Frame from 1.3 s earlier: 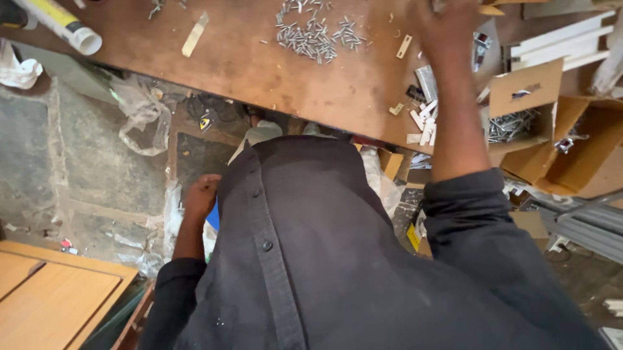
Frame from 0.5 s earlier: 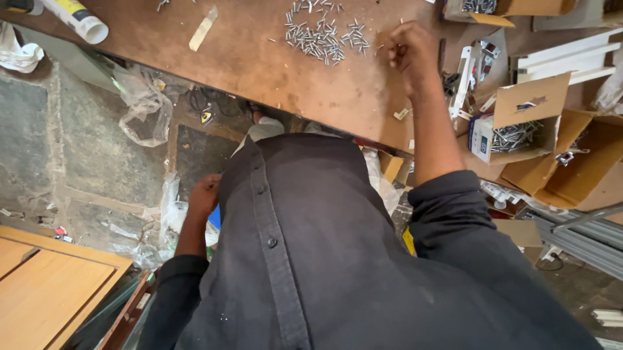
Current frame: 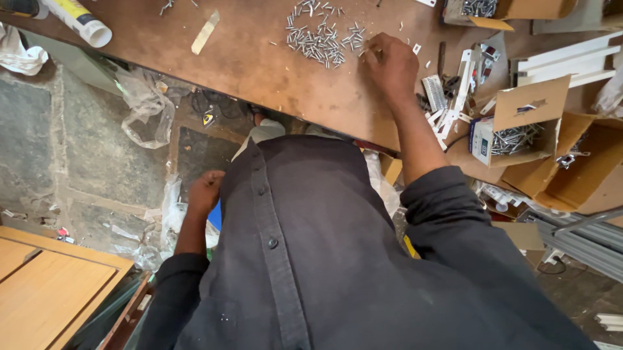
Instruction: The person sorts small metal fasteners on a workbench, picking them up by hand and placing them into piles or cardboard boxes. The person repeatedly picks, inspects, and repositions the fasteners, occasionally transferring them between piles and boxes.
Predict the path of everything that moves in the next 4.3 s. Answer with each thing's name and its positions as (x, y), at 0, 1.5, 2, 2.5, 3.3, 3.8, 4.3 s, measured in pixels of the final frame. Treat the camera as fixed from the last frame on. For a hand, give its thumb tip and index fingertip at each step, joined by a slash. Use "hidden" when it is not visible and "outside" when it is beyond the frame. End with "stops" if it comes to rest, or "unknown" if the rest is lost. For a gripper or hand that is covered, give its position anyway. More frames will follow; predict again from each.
left hand: (221, 174)/(222, 173) (222, 177)/(224, 176) (223, 177)/(226, 176) (220, 175)/(223, 174) (224, 180)/(226, 178) (220, 177)/(222, 176) (215, 151)/(218, 149)
right hand: (366, 49)/(368, 44) (346, 55)/(346, 49) (355, 49)/(355, 51) (335, 57)/(341, 57) (357, 50)/(352, 50) (328, 64)/(335, 64) (342, 71)/(349, 66)

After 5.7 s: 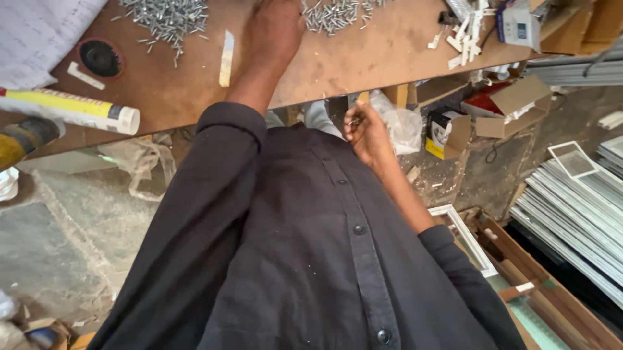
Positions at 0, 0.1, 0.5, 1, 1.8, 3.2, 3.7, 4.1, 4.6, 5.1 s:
small bunch of silver screws: (354, 123) (357, 124) (369, 115) (378, 100) (329, 36) outside hidden hidden hidden hidden
left hand: (305, 21)/(297, 12) (305, 19)/(297, 10) (313, 15)/(310, 5) (310, 5)/outside (321, 39)/(313, 30) outside outside (248, 35)/(245, 26) (278, 45)/(275, 38) (282, 8)/outside
right hand: (364, 101)/(354, 112) (363, 104)/(355, 115) (373, 96)/(365, 105) (378, 80)/(369, 89) (333, 10)/(318, 17) (401, 96)/(381, 101) (390, 110)/(372, 114) (392, 112)/(376, 114) (402, 126)/(389, 127) (412, 106)/(400, 107)

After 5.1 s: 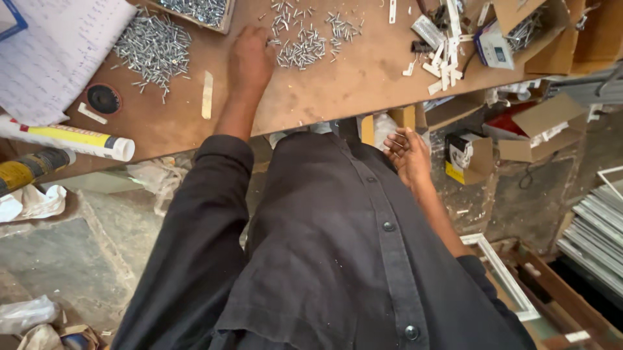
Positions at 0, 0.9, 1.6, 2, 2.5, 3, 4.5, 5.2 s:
few silver screws: hidden (286, 117) hidden hidden hidden hidden (180, 86) (161, 68)
left hand: (272, 46)/(268, 38) (300, 109)/(290, 104) (270, 69)/(261, 66) (243, 16)/(246, 8) (259, 21)/(248, 20) (263, 8)/(263, 1) (159, 64)/(168, 56) (134, 32)/(147, 27)
right hand: (411, 130)/(399, 131) (317, 49)/(305, 57) (369, 73)/(359, 81) (404, 82)/(393, 86) (387, 73)/(377, 80) (397, 73)/(387, 80) (344, 64)/(334, 71) (340, 94)/(332, 97)

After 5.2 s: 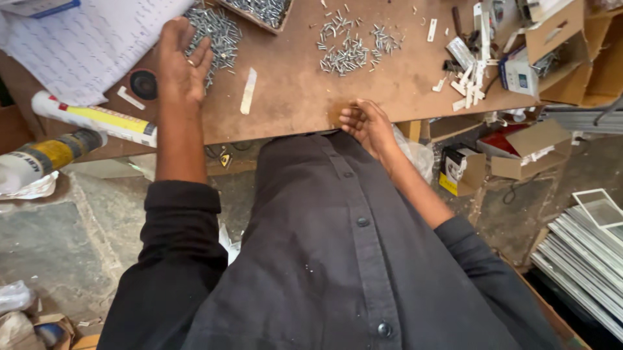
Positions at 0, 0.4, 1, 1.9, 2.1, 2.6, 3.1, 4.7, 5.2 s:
left hand: (173, 21)/(182, 16) (206, 82)/(215, 80) (254, 160)/(258, 153) (243, 191)/(241, 186) (249, 191)/(247, 186) (249, 190)/(246, 185) (253, 198)/(252, 194) (260, 200)/(257, 197) (256, 196)/(248, 194)
right hand: (362, 101)/(352, 103) (372, 67)/(371, 70) (383, 31)/(387, 27) (370, 41)/(371, 35) (384, 31)/(381, 31) (365, 38)/(373, 32) (388, 24)/(387, 28) outside (368, 24)/(371, 17)

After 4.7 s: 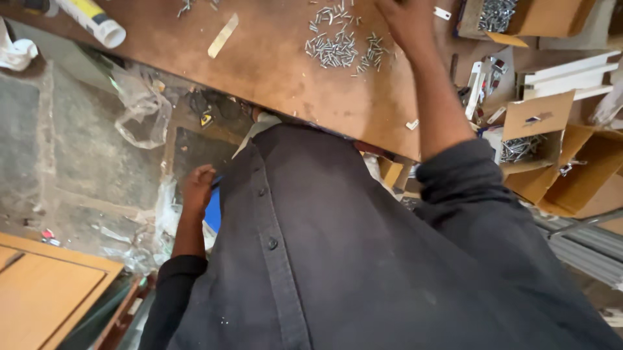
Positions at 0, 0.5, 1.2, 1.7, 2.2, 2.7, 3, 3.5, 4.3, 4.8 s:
right hand: (385, 8)/(395, 9) (383, 49)/(388, 44) (379, 47)/(384, 40) (376, 42)/(379, 43) (392, 51)/(391, 48) (375, 53)/(383, 44) (374, 56)/(381, 42) (412, 54)/(407, 54) (371, 56)/(375, 49) (375, 68)/(381, 62)

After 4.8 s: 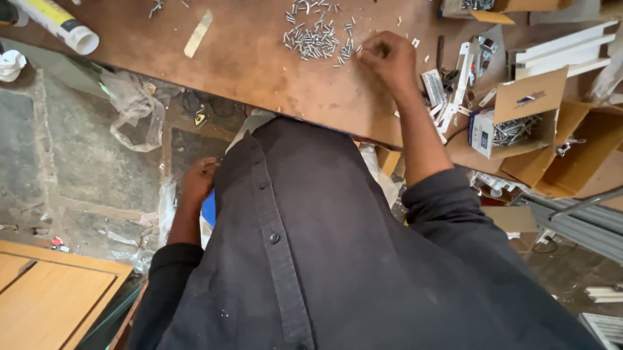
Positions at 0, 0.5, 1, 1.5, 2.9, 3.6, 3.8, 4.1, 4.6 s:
small bunch of silver screws: hidden hidden (371, 101) (370, 110) (378, 125) (381, 73) (385, 63) outside hidden
left hand: (217, 163)/(213, 158) (275, 90)/(273, 85) (348, 53)/(352, 51) (359, 54)/(361, 52) (369, 88)/(375, 84) (377, 48)/(391, 57) (395, 35)/(408, 40) outside outside
right hand: (362, 55)/(369, 48) (372, 38)/(367, 37) (395, 84)/(371, 82) (400, 100)/(373, 92) (415, 124)/(384, 106) (417, 78)/(397, 51) (423, 98)/(406, 70) (449, 153)/(424, 138) (430, 120)/(413, 115)

